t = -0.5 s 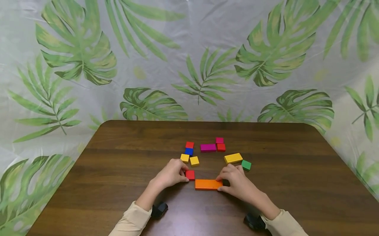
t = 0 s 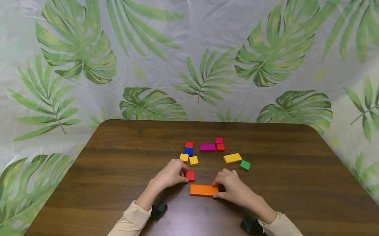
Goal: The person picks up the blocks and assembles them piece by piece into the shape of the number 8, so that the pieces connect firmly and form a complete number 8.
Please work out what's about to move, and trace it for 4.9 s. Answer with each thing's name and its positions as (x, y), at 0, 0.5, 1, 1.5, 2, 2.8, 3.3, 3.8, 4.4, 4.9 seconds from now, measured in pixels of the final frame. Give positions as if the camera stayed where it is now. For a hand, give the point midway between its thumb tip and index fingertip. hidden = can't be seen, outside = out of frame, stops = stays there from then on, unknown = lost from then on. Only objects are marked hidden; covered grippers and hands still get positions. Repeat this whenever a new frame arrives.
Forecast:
yellow square block: (194, 161) (194, 161) (194, 161) (194, 161) (194, 161) (194, 161) (194, 163) (192, 167) stops
left hand: (191, 176) (191, 179) (191, 180) (191, 181) (188, 174) (197, 157) (199, 162) (197, 165) (195, 168) (195, 168)

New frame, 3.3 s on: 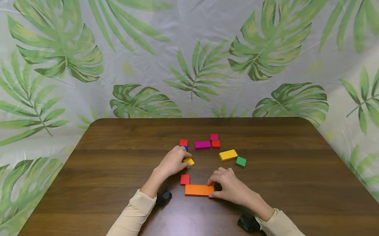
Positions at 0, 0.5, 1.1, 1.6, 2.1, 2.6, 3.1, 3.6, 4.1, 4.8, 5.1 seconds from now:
yellow square block: (189, 162) (186, 166) stops
left hand: (194, 161) (192, 164) (190, 166) (190, 167) (190, 168) (188, 168) (188, 177) (189, 181) stops
right hand: (210, 191) (210, 191) (210, 191) (210, 191) (210, 191) (210, 191) (210, 191) (210, 191) (209, 190) (225, 171) (235, 165)

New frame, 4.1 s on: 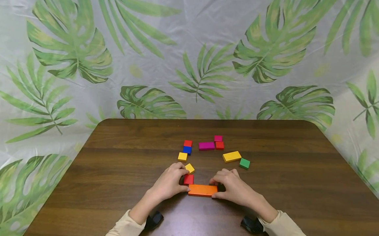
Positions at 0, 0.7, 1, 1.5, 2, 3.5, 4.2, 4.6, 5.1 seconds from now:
green square block: (245, 163) (245, 163) (245, 163) (245, 162) (239, 169) (215, 181) stops
right hand: (213, 190) (229, 172) (238, 166) (247, 163) (241, 168) (218, 180) (218, 180) (218, 180) (213, 166)

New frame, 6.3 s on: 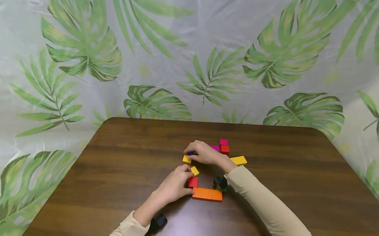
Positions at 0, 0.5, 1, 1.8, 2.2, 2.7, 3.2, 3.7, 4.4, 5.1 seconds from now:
yellow square block: (187, 159) (191, 159) (200, 161) (216, 168) (219, 170) (219, 171) (221, 173) stops
blue square block: (191, 153) (196, 155) (204, 156) (209, 154) stops
right hand: (188, 155) (190, 159) (199, 161) (217, 169) (221, 169) (222, 169) (224, 171) stops

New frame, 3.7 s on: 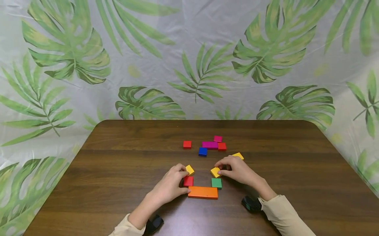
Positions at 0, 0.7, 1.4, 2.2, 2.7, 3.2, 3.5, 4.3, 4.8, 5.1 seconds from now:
yellow rectangular block: (235, 158) (235, 158) (235, 158) (234, 159) (234, 159) (232, 159) (227, 160) (211, 162) (209, 164) (206, 164)
right hand: (219, 170) (218, 170) (219, 170) (237, 155) (241, 154) (239, 155) (233, 157) (218, 160) (216, 161) (213, 161)

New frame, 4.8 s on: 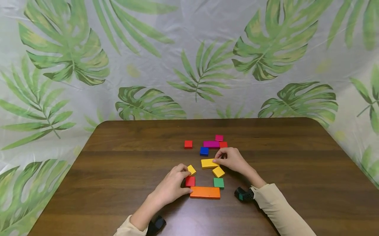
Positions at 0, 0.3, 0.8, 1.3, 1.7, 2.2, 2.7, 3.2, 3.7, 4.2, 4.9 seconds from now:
red square block: (223, 145) (223, 145) (223, 145) (223, 145) (223, 145) (223, 145) (223, 145) (223, 145) (223, 145) (230, 153) (242, 178)
right hand: (217, 160) (215, 161) (212, 163) (210, 162) (210, 163) (211, 162) (215, 160) (227, 147) (226, 144) (234, 153) (244, 178)

